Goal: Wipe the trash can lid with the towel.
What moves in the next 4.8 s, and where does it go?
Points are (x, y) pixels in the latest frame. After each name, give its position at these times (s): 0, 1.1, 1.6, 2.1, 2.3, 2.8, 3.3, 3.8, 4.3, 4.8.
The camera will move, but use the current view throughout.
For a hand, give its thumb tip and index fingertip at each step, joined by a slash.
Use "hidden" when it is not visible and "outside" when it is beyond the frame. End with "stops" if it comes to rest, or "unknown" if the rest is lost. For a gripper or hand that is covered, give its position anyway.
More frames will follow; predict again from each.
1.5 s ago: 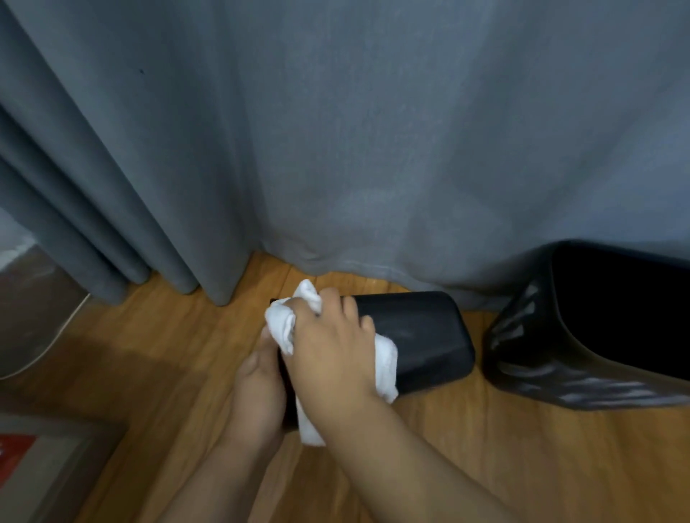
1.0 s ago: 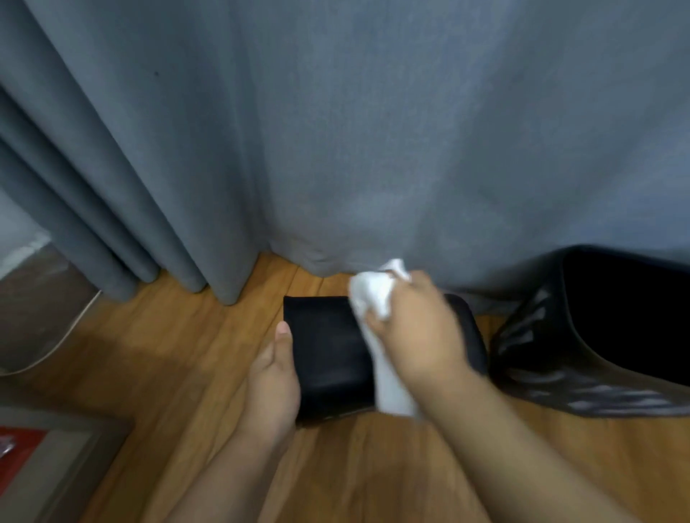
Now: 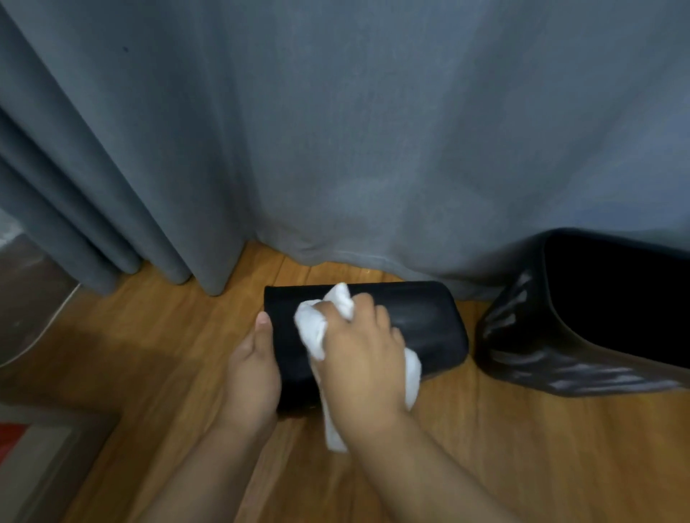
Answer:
small black trash can: (364, 340) (364, 338) (362, 338) (368, 336) (369, 336) (373, 333) (351, 347) (344, 343) (330, 356) (337, 356)
white towel: (340, 354) (437, 340) (377, 343) (322, 357) (402, 338) (457, 328) (316, 344) (449, 315) (387, 315) (342, 350)
left hand: (264, 310)/(296, 321) (261, 303)/(293, 309) (272, 319)/(309, 321) (286, 330)/(314, 343) (279, 320)/(309, 321) (291, 343)/(323, 350) (261, 319)/(292, 352) (262, 315)/(304, 325) (257, 304)/(297, 328) (262, 307)/(301, 334)
right hand: (319, 367)/(323, 332) (431, 314)/(432, 297) (374, 337)/(362, 309) (306, 370)/(309, 326) (402, 330)/(397, 303) (458, 300)/(460, 283) (311, 343)/(299, 309) (447, 283)/(462, 272) (406, 279)/(404, 276) (341, 307)/(367, 288)

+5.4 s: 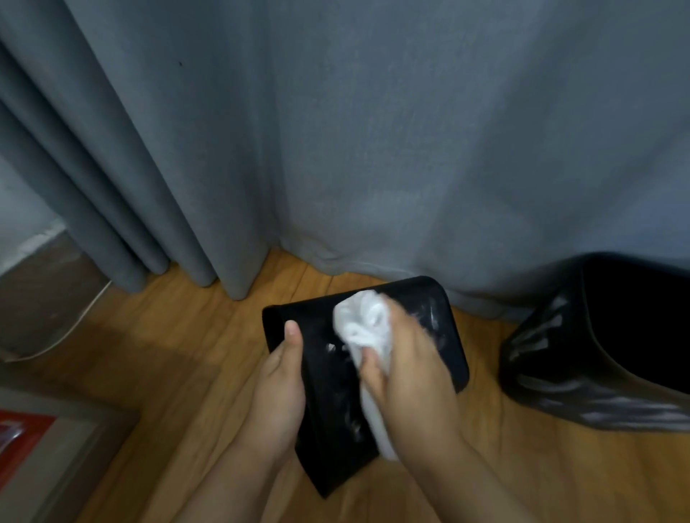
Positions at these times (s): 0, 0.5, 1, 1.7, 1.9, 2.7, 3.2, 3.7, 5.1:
small black trash can: (362, 372) (361, 380) (375, 373) (376, 369) (374, 370) (378, 365) (380, 364) (375, 364) (373, 364)
white towel: (368, 356) (429, 348) (393, 367) (338, 374) (397, 356) (366, 365) (391, 354) (441, 355) (455, 353)
left hand: (295, 318)/(339, 333) (297, 314)/(338, 328) (303, 311)/(350, 321) (307, 308)/(345, 330) (302, 307)/(345, 317) (306, 295)/(344, 313) (309, 285)/(339, 311) (308, 285)/(337, 315) (304, 286)/(332, 309)
right hand: (359, 343)/(372, 289) (419, 329)/(435, 301) (382, 363)/(391, 324) (337, 372)/(330, 324) (393, 344)/(398, 316) (368, 366)/(366, 320) (391, 342)/(394, 309) (437, 332)/(441, 317) (455, 332)/(465, 323)

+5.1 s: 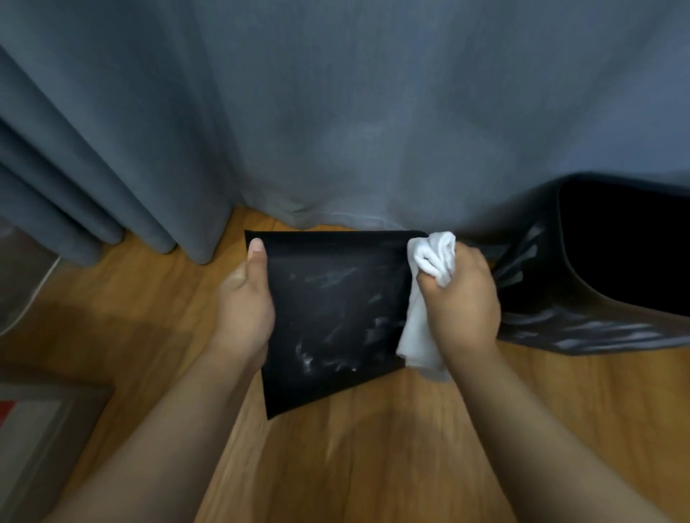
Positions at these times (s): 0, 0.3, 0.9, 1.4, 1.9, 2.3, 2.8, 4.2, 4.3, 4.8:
white towel: (427, 294) (367, 313) (409, 306) (396, 312) (383, 306) (389, 305) (397, 307) (421, 327) (385, 337) (369, 334)
left hand: (256, 236)/(291, 259) (254, 236)/(286, 263) (251, 241)/(284, 263) (260, 237)/(293, 261) (261, 262)/(319, 272) (259, 250)/(307, 259) (265, 247)/(304, 257) (262, 249)/(299, 262) (262, 252)/(300, 264) (253, 255)/(293, 269)
right hand: (426, 272)/(437, 263) (364, 290)/(368, 273) (406, 276)/(417, 262) (391, 282)/(399, 279) (377, 284)/(386, 270) (383, 271)/(395, 258) (387, 277)/(395, 274) (415, 298)/(430, 285) (377, 308)/(387, 293) (361, 310)/(366, 286)

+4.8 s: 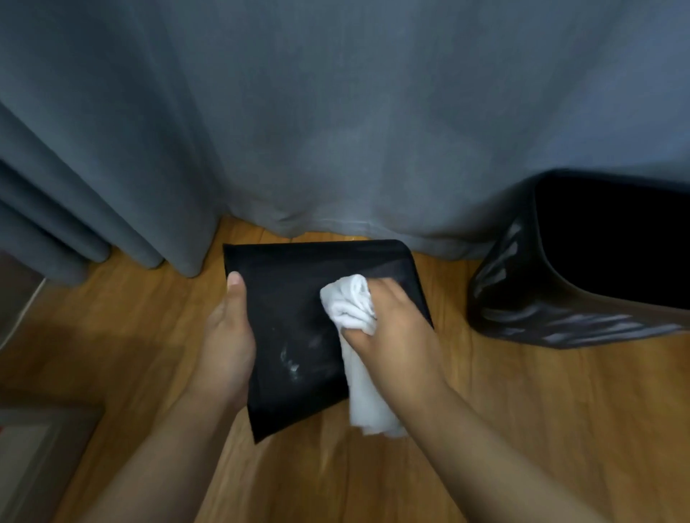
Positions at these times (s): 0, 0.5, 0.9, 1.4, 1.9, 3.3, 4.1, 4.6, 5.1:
small black trash can: (326, 327) (323, 322) (324, 318) (324, 311) (323, 310) (325, 310) (326, 306) (328, 303) (344, 321)
white towel: (356, 340) (371, 357) (379, 351) (383, 358) (409, 351) (314, 363) (292, 387) (299, 361) (302, 370)
left hand: (235, 267)/(276, 278) (233, 256)/(272, 276) (243, 299)/(273, 292) (234, 285)/(267, 287) (238, 285)/(271, 287) (238, 284)/(279, 296) (247, 279)/(291, 306) (256, 280)/(304, 310) (258, 296)/(300, 316)
right hand: (346, 315)/(351, 291) (363, 334)/(369, 324) (369, 322)/(379, 321) (375, 339)/(383, 319) (398, 326)/(408, 312) (312, 354)/(313, 315) (289, 385)/(282, 348) (285, 355)/(289, 320) (295, 358)/(293, 339)

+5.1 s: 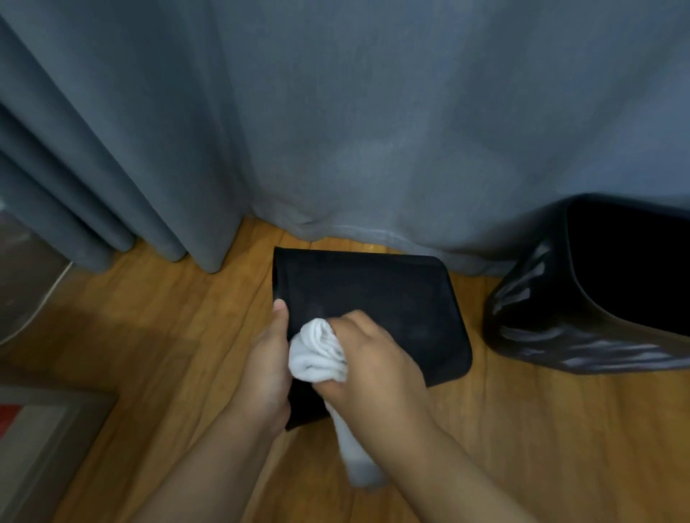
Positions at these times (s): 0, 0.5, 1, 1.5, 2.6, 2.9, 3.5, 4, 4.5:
small black trash can: (367, 329) (368, 323) (360, 323) (356, 312) (352, 318) (356, 323) (354, 329) (359, 330) (357, 334)
white towel: (326, 374) (343, 373) (322, 380) (339, 378) (447, 335) (378, 327) (391, 331) (456, 242) (378, 315)
left hand: (285, 297)/(322, 320) (281, 287)/(312, 304) (275, 287)/(310, 312) (277, 273)/(313, 294) (271, 278)/(302, 290) (275, 280)/(294, 284) (270, 292)/(300, 299) (278, 289)/(310, 296) (280, 291)/(316, 303)
right hand: (320, 361)/(317, 342) (333, 360)/(334, 328) (313, 378)/(316, 345) (327, 378)/(333, 338) (429, 303)/(450, 292) (375, 279)/(391, 257) (390, 290)/(391, 280) (458, 208)/(465, 222) (392, 276)/(391, 273)

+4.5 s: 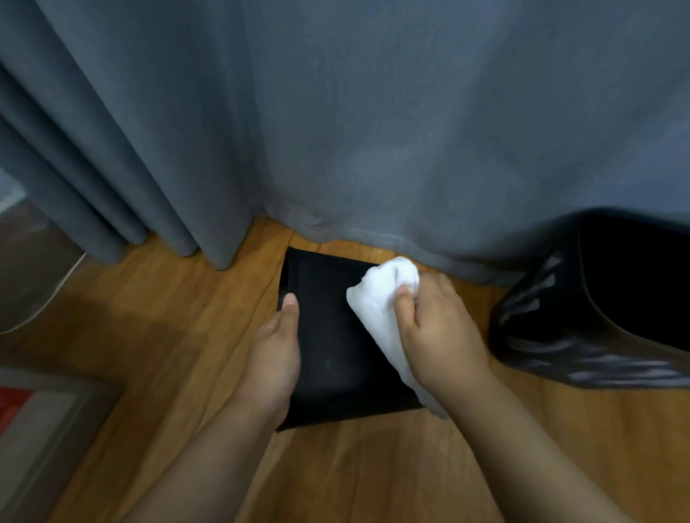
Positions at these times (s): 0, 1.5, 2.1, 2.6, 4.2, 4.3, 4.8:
small black trash can: (367, 336) (363, 338) (365, 334) (359, 340) (358, 326) (360, 327) (371, 304)
white towel: (388, 318) (414, 299) (313, 326) (414, 335) (465, 363) (467, 360) (426, 355)
left hand: (292, 290)/(327, 304) (288, 297)/(300, 343) (279, 312)/(299, 333) (279, 296)/(302, 343) (285, 295)/(307, 313) (297, 294)/(318, 310) (330, 304)/(357, 317)
right hand: (404, 280)/(402, 278) (401, 262)/(425, 244) (300, 327)/(322, 281) (408, 308)/(432, 277) (462, 344)/(484, 328) (464, 342)/(487, 328) (416, 336)/(440, 318)

